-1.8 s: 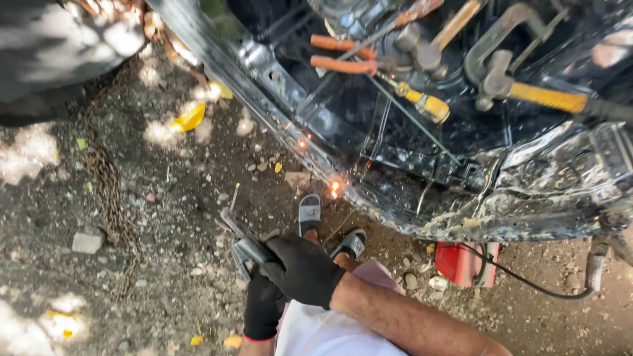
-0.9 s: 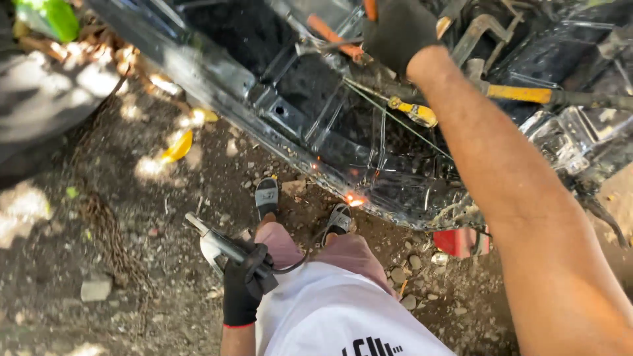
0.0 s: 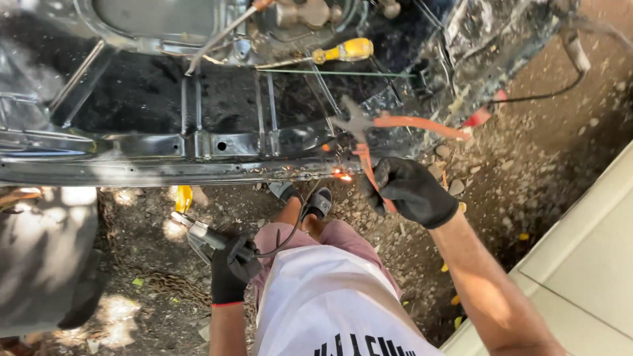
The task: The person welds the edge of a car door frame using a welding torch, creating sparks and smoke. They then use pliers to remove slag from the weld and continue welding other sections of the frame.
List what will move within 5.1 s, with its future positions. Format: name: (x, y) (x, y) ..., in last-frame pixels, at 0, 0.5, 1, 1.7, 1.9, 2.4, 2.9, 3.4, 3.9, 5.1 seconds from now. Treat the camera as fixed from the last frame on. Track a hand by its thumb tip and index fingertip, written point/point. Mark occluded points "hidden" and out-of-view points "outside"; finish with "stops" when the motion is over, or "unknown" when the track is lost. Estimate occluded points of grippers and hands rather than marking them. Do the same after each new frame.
welding electrode holder with cable: (202, 235) (195, 245) (176, 210) (178, 215) (176, 210) (170, 214) (172, 214) (169, 213) (168, 215) (173, 211)
orange-handled pliers: (378, 136) (448, 205) (485, 227) (356, 218) (348, 209) (345, 207) (341, 207) (352, 207) (343, 213) (358, 204)
flat metal piece with bent end: (247, 265) (243, 273) (207, 242) (210, 243) (208, 238) (199, 240) (200, 240) (198, 243) (197, 246) hidden
left hand: (253, 250)/(249, 240) (243, 256)/(243, 247) (207, 216)/(206, 209) (208, 220)/(211, 220) (217, 233)/(214, 219) (211, 240)/(206, 219) (200, 214)/(204, 217) (210, 241)/(209, 223) (207, 237)/(206, 224) (215, 241)/(211, 224)
right hand: (384, 192)/(385, 184) (438, 245)/(446, 243) (463, 228)/(480, 186) (350, 253)/(348, 231) (343, 245)/(340, 219) (334, 229)/(358, 208) (332, 229)/(338, 222) (341, 230)/(345, 230) (330, 238)/(335, 226) (346, 223)/(352, 226)

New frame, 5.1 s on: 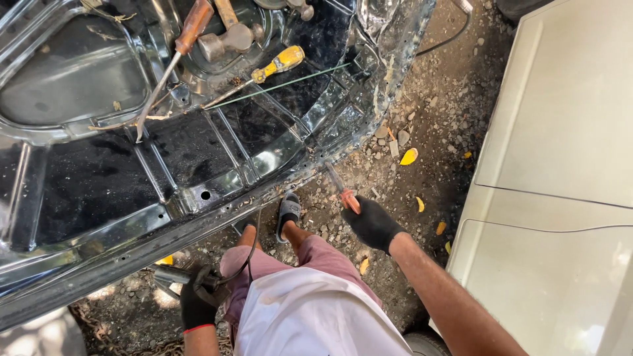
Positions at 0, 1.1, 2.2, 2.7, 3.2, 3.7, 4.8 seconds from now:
welding electrode holder with cable: (171, 276) (304, 293) (379, 162) (385, 146) (377, 145) (375, 145) (378, 156)
orange-handled pliers: (344, 192) (378, 28) stops
flat metal piece with bent end: hidden (346, 264) (384, 206) (382, 174) (362, 175) stops
left hand: (226, 284)/(214, 270) (321, 256)/(321, 252) (395, 201)/(369, 196) (378, 175)/(369, 162) (367, 177)/(351, 165) stops
right hand: (344, 213)/(349, 213) (387, 101)/(374, 85) (396, 159)/(376, 161) (408, 141)/(386, 140) (399, 139)/(376, 133) (399, 139)/(376, 132) (400, 148)/(379, 140)

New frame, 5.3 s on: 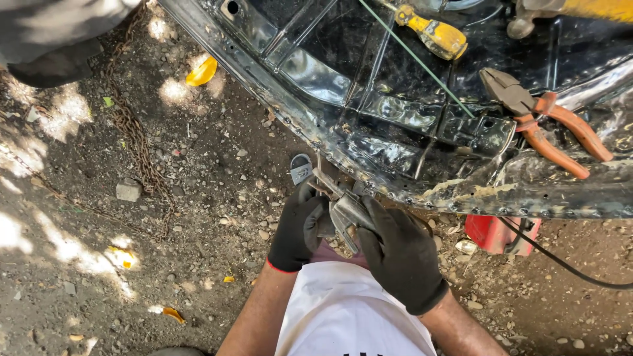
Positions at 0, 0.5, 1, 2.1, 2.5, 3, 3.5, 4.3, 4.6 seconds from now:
welding electrode holder with cable: (342, 206) (363, 198) (360, 196) (361, 195) (361, 196) (357, 193) (360, 196) (355, 197) (375, 192)
left hand: (324, 195)/(333, 170) (326, 188)/(336, 178) (327, 188)/(338, 177) (325, 182)/(338, 176) (326, 183)/(338, 176) (326, 190)/(339, 173) (329, 185)/(341, 183) (326, 185)/(340, 179) (326, 193)/(339, 177)
right hand: (363, 230)/(369, 199) (378, 223)/(375, 203) (375, 222)/(371, 201) (375, 225)/(374, 204) (374, 232)/(372, 214) (372, 220)/(367, 202) (375, 222)/(371, 203) (368, 223)/(367, 203) (381, 215)/(369, 224)

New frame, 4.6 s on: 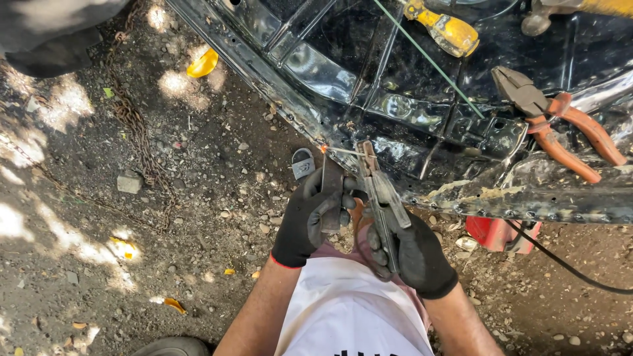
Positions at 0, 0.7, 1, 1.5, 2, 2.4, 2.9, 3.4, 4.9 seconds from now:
welding electrode holder with cable: (381, 193) (369, 196) (364, 194) (365, 197) (371, 195) (364, 194) (359, 192) (364, 204) (367, 196)
left hand: (331, 193)/(345, 177) (334, 187)/(344, 176) (333, 189)/(346, 179) (331, 185)/(346, 177) (331, 185)/(343, 176) (344, 208)/(339, 172) (331, 192)/(339, 175) (336, 209)/(336, 197) (333, 183)/(343, 175)
right hand: (387, 217)/(374, 224) (384, 223)/(379, 206) (380, 221)/(375, 208) (378, 224)/(375, 213) (385, 220)/(375, 216) (378, 225)/(373, 213) (373, 224)/(368, 210) (372, 224)/(367, 231) (380, 222)/(376, 213)

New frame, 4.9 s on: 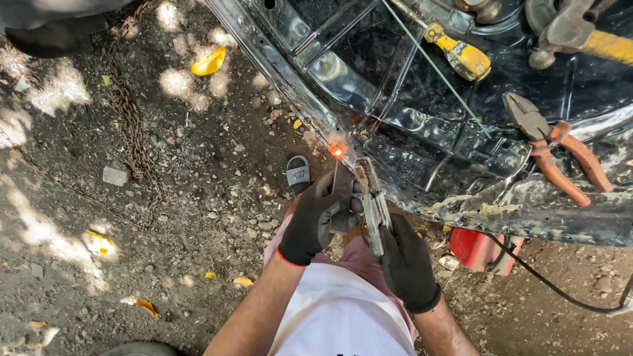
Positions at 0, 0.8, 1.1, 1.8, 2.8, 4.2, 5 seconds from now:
welding electrode holder with cable: (374, 204) (375, 211) (377, 209) (379, 203) (370, 206) (375, 205) (404, 260)
flat metal piece with bent end: (342, 193) hidden hidden (337, 191) (337, 194) (337, 195) (335, 212)
left hand: (344, 189)/(353, 182) (354, 211)/(352, 190) (346, 202)/(350, 185) (339, 190)/(350, 176) (341, 198)/(349, 187) (343, 209)/(348, 188) (346, 209)/(354, 205)
right hand: (386, 230)/(381, 221) (381, 229)/(376, 219) (373, 250)/(379, 223) (380, 243)/(379, 222) (377, 242)/(375, 225) (384, 240)/(386, 223) (416, 285)/(408, 275)

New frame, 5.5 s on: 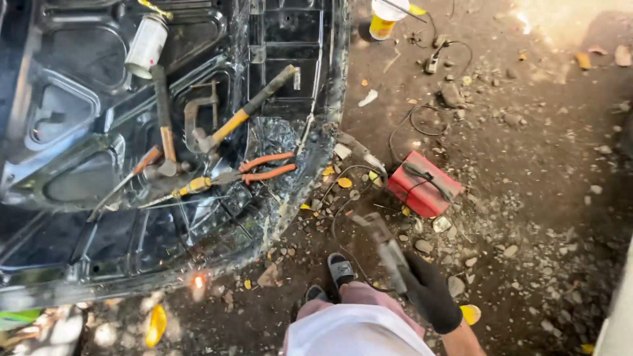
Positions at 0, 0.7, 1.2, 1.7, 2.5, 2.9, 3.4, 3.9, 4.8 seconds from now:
welding electrode holder with cable: (389, 252) (464, 180) (481, 171) (481, 159) (442, 121) (440, 120) (432, 109) (407, 94) (373, 75)
flat metal piece with bent end: (264, 264) (296, 204) (290, 141) (252, 108) (247, 105) (250, 106) stops
right hand: (400, 269)/(394, 257) (473, 201)/(455, 196) (488, 173)/(471, 173) (502, 160)/(473, 165) (438, 139)/(446, 130) (434, 136)/(445, 126) (426, 125)/(438, 114) (408, 115)/(416, 87) (374, 93)/(379, 72)

